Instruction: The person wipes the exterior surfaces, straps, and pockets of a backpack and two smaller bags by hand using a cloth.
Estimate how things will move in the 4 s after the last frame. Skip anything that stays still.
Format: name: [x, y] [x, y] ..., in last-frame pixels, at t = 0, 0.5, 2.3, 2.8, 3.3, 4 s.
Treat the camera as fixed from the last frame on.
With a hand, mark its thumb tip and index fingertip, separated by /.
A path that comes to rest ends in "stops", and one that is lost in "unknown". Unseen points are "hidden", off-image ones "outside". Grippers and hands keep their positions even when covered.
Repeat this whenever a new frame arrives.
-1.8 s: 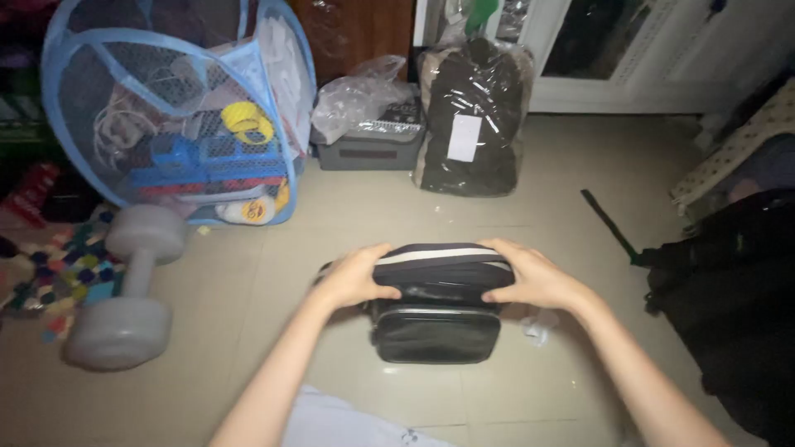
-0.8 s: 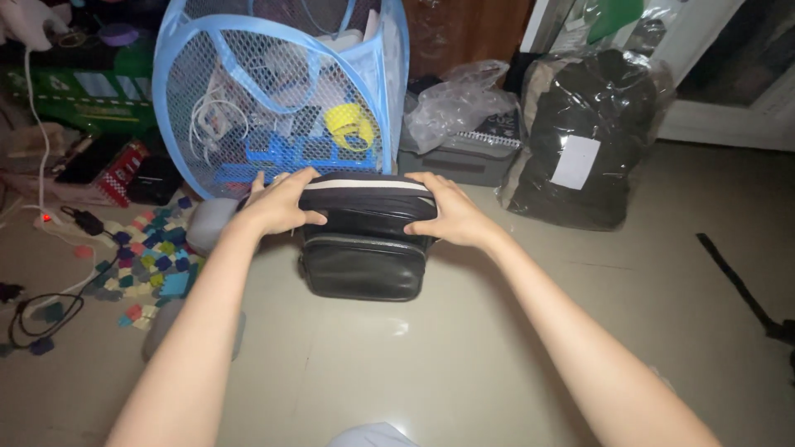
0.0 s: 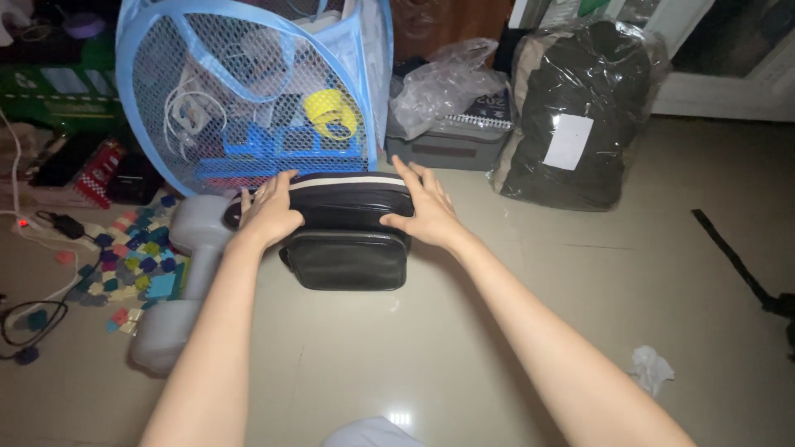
left hand: [302, 221]/[294, 175] [320, 248]/[313, 174] outside outside outside outside
right hand: [384, 221]/[394, 157] [560, 212]/[562, 204] unknown

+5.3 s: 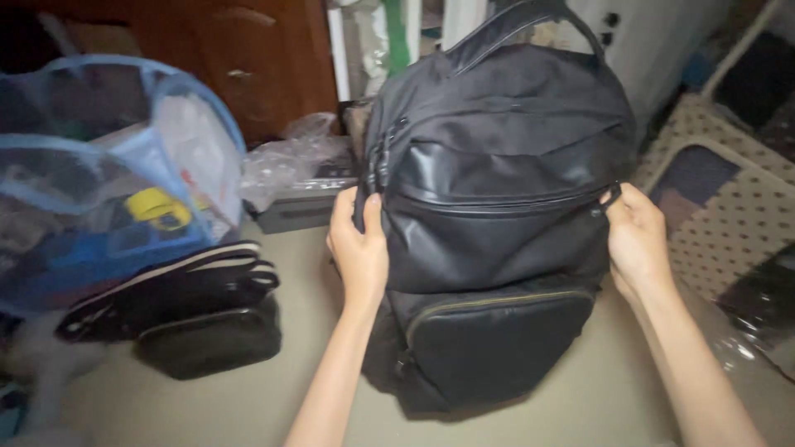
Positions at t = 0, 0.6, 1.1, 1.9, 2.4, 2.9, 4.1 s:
large black backpack: [491, 223] [421, 247] [419, 280] [414, 278] [410, 290] [409, 318] [412, 324]
crumpled white cloth: outside outside outside outside [581, 283] [540, 305] [520, 373]
left hand: [372, 201]/[370, 197] [302, 242]/[281, 218] [340, 269]/[309, 241] [312, 202]/[304, 189] [315, 210]/[305, 197] [446, 339]/[447, 315] [486, 359]/[482, 360]
right hand: [603, 192]/[601, 206] [527, 218]/[526, 237] [536, 258]/[531, 264] outside/[644, 432] [587, 273]/[563, 231] [534, 290]/[542, 250] [499, 324]/[493, 317]

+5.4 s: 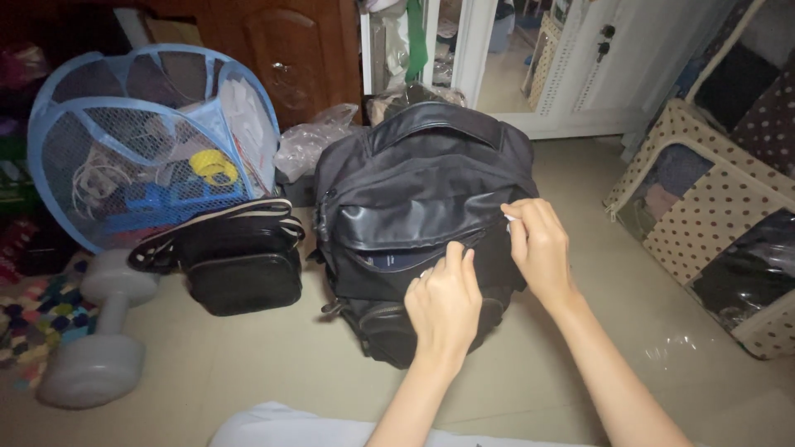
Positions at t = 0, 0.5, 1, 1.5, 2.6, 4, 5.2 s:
crumpled white cloth: [509, 220] [522, 218] [530, 221] [540, 211] [535, 167] [382, 206] [519, 190]
left hand: [471, 254]/[462, 257] [362, 263]/[356, 269] [319, 231]/[310, 222] [378, 214]/[387, 189] [369, 175]/[367, 163] [375, 259]/[345, 199] [383, 251]/[340, 192]
right hand: [517, 216]/[504, 211] [523, 207]/[516, 205] [524, 212]/[520, 210] [533, 206]/[523, 191] [534, 163]/[527, 161] [399, 227]/[378, 208] [523, 200]/[512, 190]

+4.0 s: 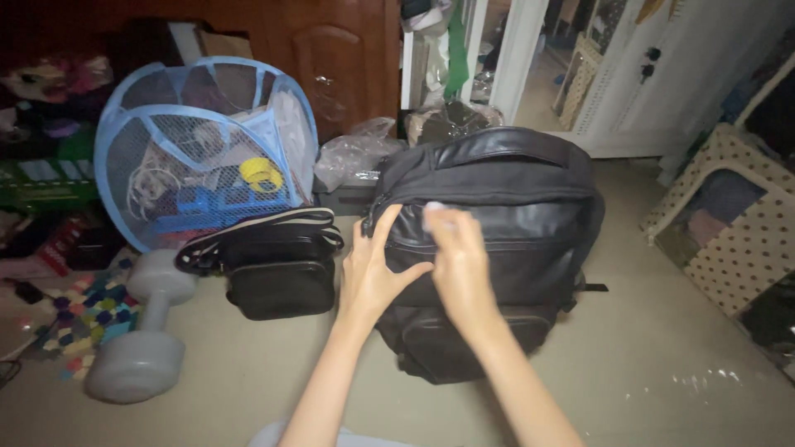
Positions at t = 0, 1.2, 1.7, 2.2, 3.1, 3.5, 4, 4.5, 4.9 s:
crumpled white cloth: [432, 215] [569, 205] [419, 211] [559, 205] [551, 209] [401, 212] [532, 219] [452, 221] [444, 145]
left hand: [422, 267]/[396, 206] [429, 259]/[390, 199] [417, 251]/[391, 199] [428, 259]/[390, 196] [438, 258]/[402, 198] [415, 238]/[378, 215] [425, 257]/[414, 180] [422, 258]/[413, 176] [451, 182]/[422, 159]
right hand: [448, 236]/[428, 216] [573, 215]/[562, 204] [424, 229]/[411, 216] [560, 224]/[547, 211] [558, 228]/[545, 212] [413, 228]/[397, 210] [532, 231]/[524, 214] [468, 235]/[455, 218] [468, 171]/[450, 151]

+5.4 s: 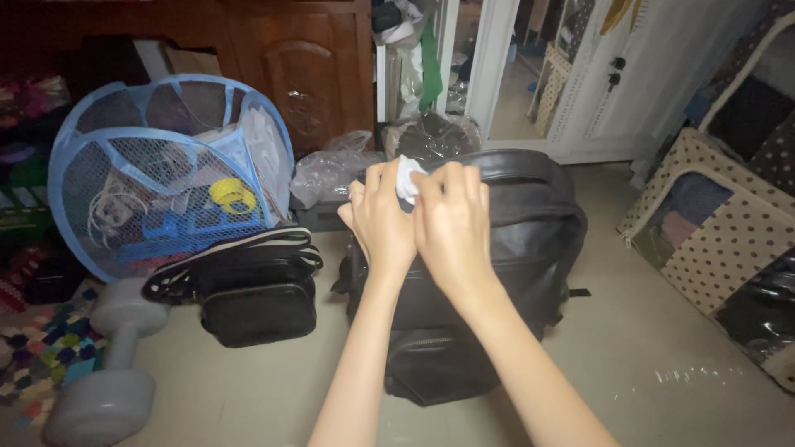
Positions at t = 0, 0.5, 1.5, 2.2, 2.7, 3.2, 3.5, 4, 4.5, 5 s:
crumpled white cloth: [409, 179] [448, 168] [502, 156] [463, 168] [497, 160] [503, 167] [407, 188] [526, 168] [518, 202] [433, 198]
left hand: [423, 199]/[406, 171] [429, 196]/[414, 164] [430, 194]/[414, 169] [423, 196]/[409, 169] [427, 198]/[412, 171] [433, 205]/[400, 168] [423, 215]/[386, 166] [444, 206]/[411, 172] [442, 209]/[410, 170] [437, 233]/[407, 171]
right hand: [432, 198]/[423, 180] [454, 188]/[459, 172] [513, 179]/[507, 164] [470, 190]/[469, 175] [505, 178]/[502, 165] [504, 188]/[503, 174] [426, 205]/[418, 193] [536, 191]/[537, 173] [525, 207]/[522, 200] [442, 202]/[431, 187]

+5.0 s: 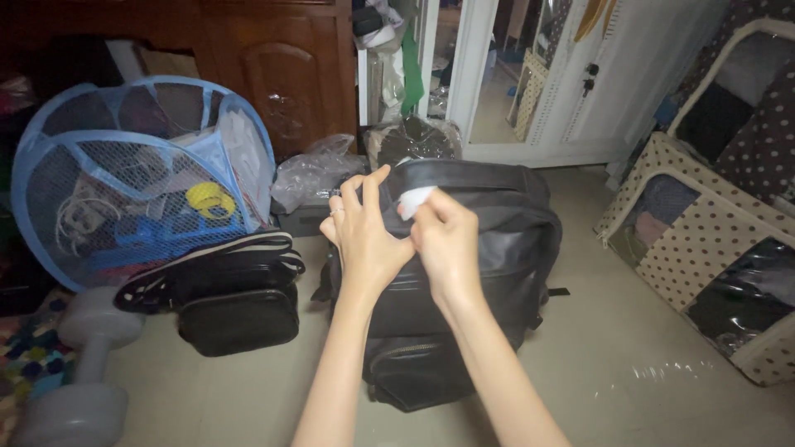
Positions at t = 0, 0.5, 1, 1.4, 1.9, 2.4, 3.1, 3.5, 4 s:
crumpled white cloth: [414, 200] [508, 187] [490, 206] [463, 163] [390, 184] [517, 161] [491, 170] [415, 204] [438, 189]
left hand: [418, 234]/[387, 173] [435, 230]/[388, 172] [423, 229]/[384, 172] [430, 229]/[386, 172] [408, 218]/[376, 173] [419, 207]/[379, 175] [403, 198]/[378, 169] [393, 187]/[378, 170] [395, 189]/[378, 172]
right hand: [422, 204]/[411, 188] [517, 189]/[514, 184] [521, 211]/[510, 197] [474, 175]/[465, 160] [393, 213]/[379, 197] [536, 183]/[515, 166] [462, 184]/[468, 170] [425, 206]/[422, 188] [440, 197]/[449, 183]

